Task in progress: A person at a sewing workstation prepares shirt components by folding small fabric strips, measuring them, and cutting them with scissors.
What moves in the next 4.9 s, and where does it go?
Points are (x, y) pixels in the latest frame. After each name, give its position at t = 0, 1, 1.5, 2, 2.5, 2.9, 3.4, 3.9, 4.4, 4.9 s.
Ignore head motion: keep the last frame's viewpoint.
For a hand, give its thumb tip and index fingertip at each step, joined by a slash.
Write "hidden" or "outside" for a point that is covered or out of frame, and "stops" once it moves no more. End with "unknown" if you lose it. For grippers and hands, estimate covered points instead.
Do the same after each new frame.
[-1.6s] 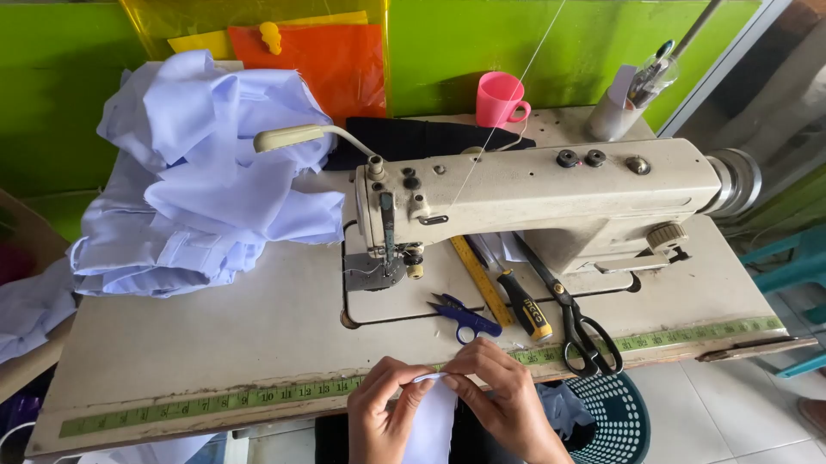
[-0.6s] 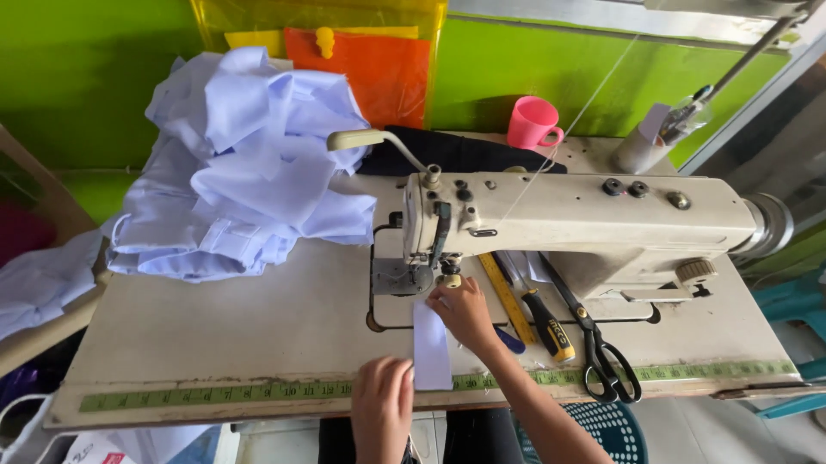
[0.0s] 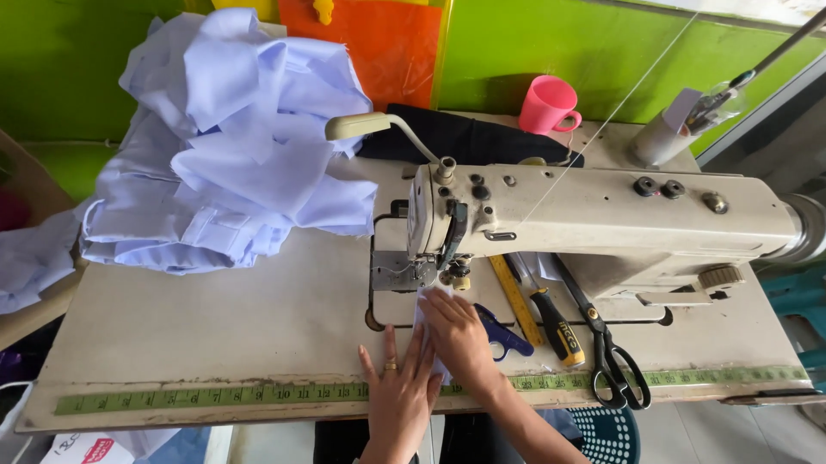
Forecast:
small pale lavender fabric strip: (431, 335) (434, 335) (432, 317) (433, 319) (432, 341) (408, 361) (402, 353) (405, 349) (404, 351) (406, 328)
left hand: (445, 373)/(435, 334) (427, 348)/(416, 316) (427, 332)/(421, 295) (424, 337)/(422, 296) (430, 375)/(408, 367) (386, 376)/(380, 371) (405, 404)/(410, 390) (411, 384)/(414, 331) (415, 381)/(419, 318) (420, 365)/(424, 304)
right hand: (433, 315)/(420, 300) (432, 312)/(426, 295) (433, 297)/(425, 283) (433, 302)/(425, 285) (425, 305)/(421, 288) (440, 335)/(436, 327) (423, 308)/(420, 311) (430, 314)/(420, 307) (431, 330)/(419, 311) (439, 314)/(421, 295)

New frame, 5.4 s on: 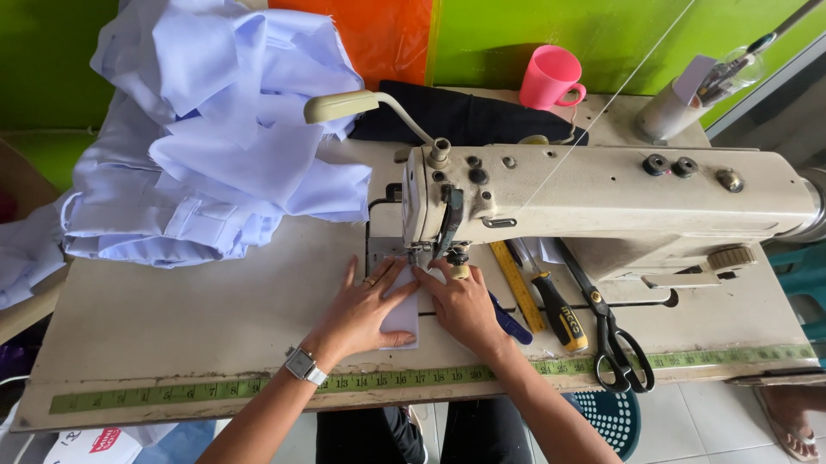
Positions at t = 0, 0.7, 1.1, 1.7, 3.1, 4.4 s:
left hand: (415, 340)/(419, 282) (414, 339)/(418, 282) (417, 343)/(417, 283) (418, 343)/(422, 282) (421, 343)/(423, 282) (390, 303)/(390, 290)
right hand: (438, 293)/(416, 272) (444, 316)/(424, 302) (573, 320)/(562, 301) (651, 302)/(661, 276) (649, 307)/(651, 283) (427, 271)/(432, 288)

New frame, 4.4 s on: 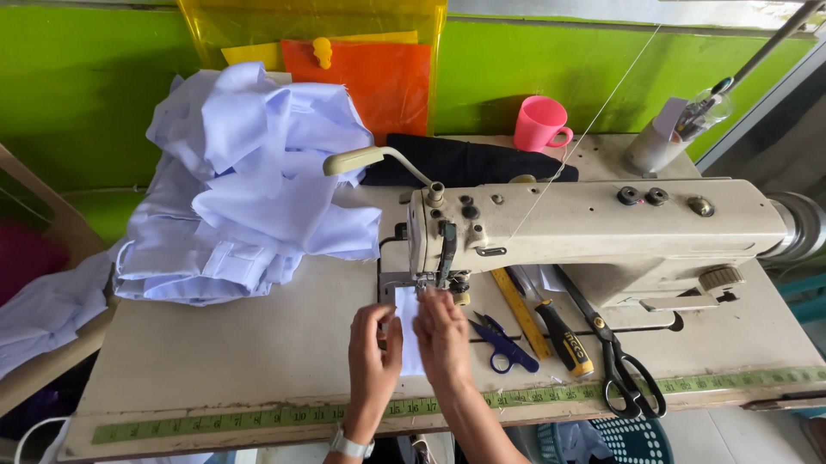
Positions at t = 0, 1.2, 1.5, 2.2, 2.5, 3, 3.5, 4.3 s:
left hand: (394, 322)/(394, 311) (433, 330)/(449, 339) (442, 331)/(451, 340) (343, 348)/(346, 359) (363, 307)/(370, 313) (408, 281)/(409, 280) stops
right hand: (426, 294)/(431, 308) (489, 361)/(498, 341) (494, 353)/(502, 338) (770, 227)/(774, 215) (773, 194)/(787, 209) (603, 339)/(601, 314) (439, 291)/(433, 288) (450, 294)/(443, 295)

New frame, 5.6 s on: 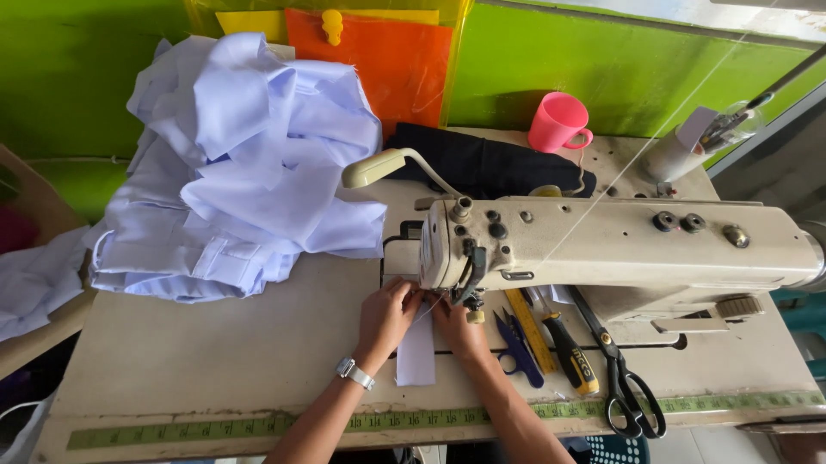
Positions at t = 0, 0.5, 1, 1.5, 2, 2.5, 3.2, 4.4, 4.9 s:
sewing machine metal handwheel: (814, 253) (814, 253) (814, 253) (814, 253) (814, 253) (821, 257) outside outside outside
left hand: (422, 296)/(417, 294) (390, 303)/(398, 287) (432, 337)/(432, 318) (425, 336)/(433, 318) (424, 333)/(430, 312) stops
right hand: (425, 295)/(437, 307) (479, 298)/(475, 302) (451, 335)/(458, 339) (446, 315)/(448, 316) (495, 327)/(488, 324) (796, 205)/(796, 222) outside (686, 344)/(679, 330) (687, 344)/(682, 331)

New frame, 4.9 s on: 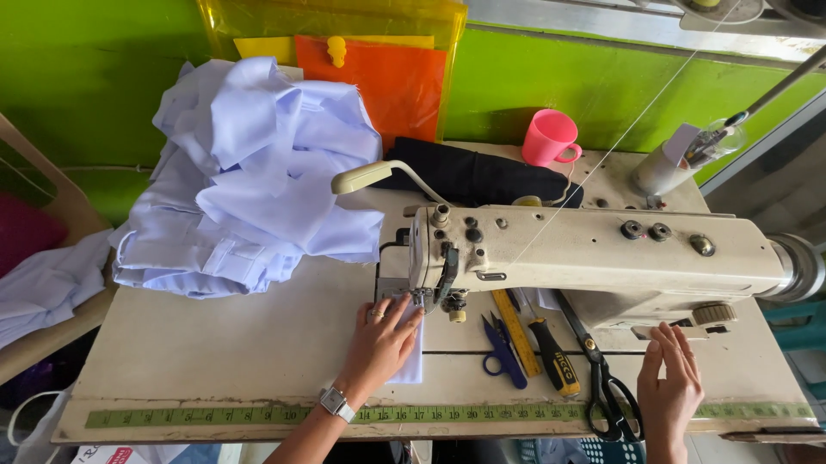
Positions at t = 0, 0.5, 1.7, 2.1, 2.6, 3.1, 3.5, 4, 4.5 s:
left hand: (411, 332)/(420, 309) (411, 333)/(419, 311) (412, 331)/(421, 307) (411, 332)/(419, 309) (409, 332)/(418, 310) (408, 373)/(428, 345) (411, 387)/(432, 351) (411, 388)/(435, 356) (405, 379)/(428, 350)
right hand: (657, 345)/(653, 333) (789, 236)/(781, 254) (639, 346)/(637, 333) (565, 372)/(546, 353) (417, 410)/(412, 383) (421, 408)/(411, 382) (424, 412)/(418, 381) (426, 409)/(419, 381) (420, 394)/(413, 373)

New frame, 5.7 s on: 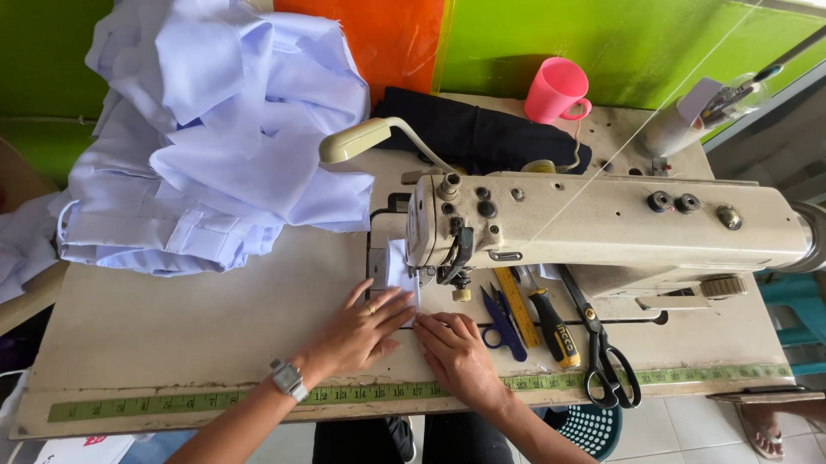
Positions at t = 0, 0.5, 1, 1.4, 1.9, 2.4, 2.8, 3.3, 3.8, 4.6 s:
small pale lavender fabric strip: (403, 284) (401, 283) (399, 277) (399, 263) (396, 252) (393, 246) (398, 239) (405, 235) (403, 220) (307, 311)
blue thread snips: (505, 325) (505, 325) (505, 325) (505, 325) (505, 325) (505, 325) (505, 325) (505, 325) (505, 316) (463, 329)
left hand: (403, 345)/(417, 308) (395, 348)/(412, 318) (397, 338)/(413, 314) (392, 321)/(412, 300) (392, 311)/(405, 291) (390, 305)/(404, 285) (388, 301)/(405, 277) (394, 294)/(413, 274) (400, 248)/(401, 256) (281, 300)/(262, 281)
right hand: (422, 345)/(415, 324) (422, 344)/(413, 323) (423, 337)/(414, 316) (423, 321)/(413, 301) (423, 312)/(411, 294) (428, 309)/(413, 288) (439, 320)/(429, 297) (551, 354)/(547, 338) (504, 328)/(517, 303) (455, 335)/(469, 312)

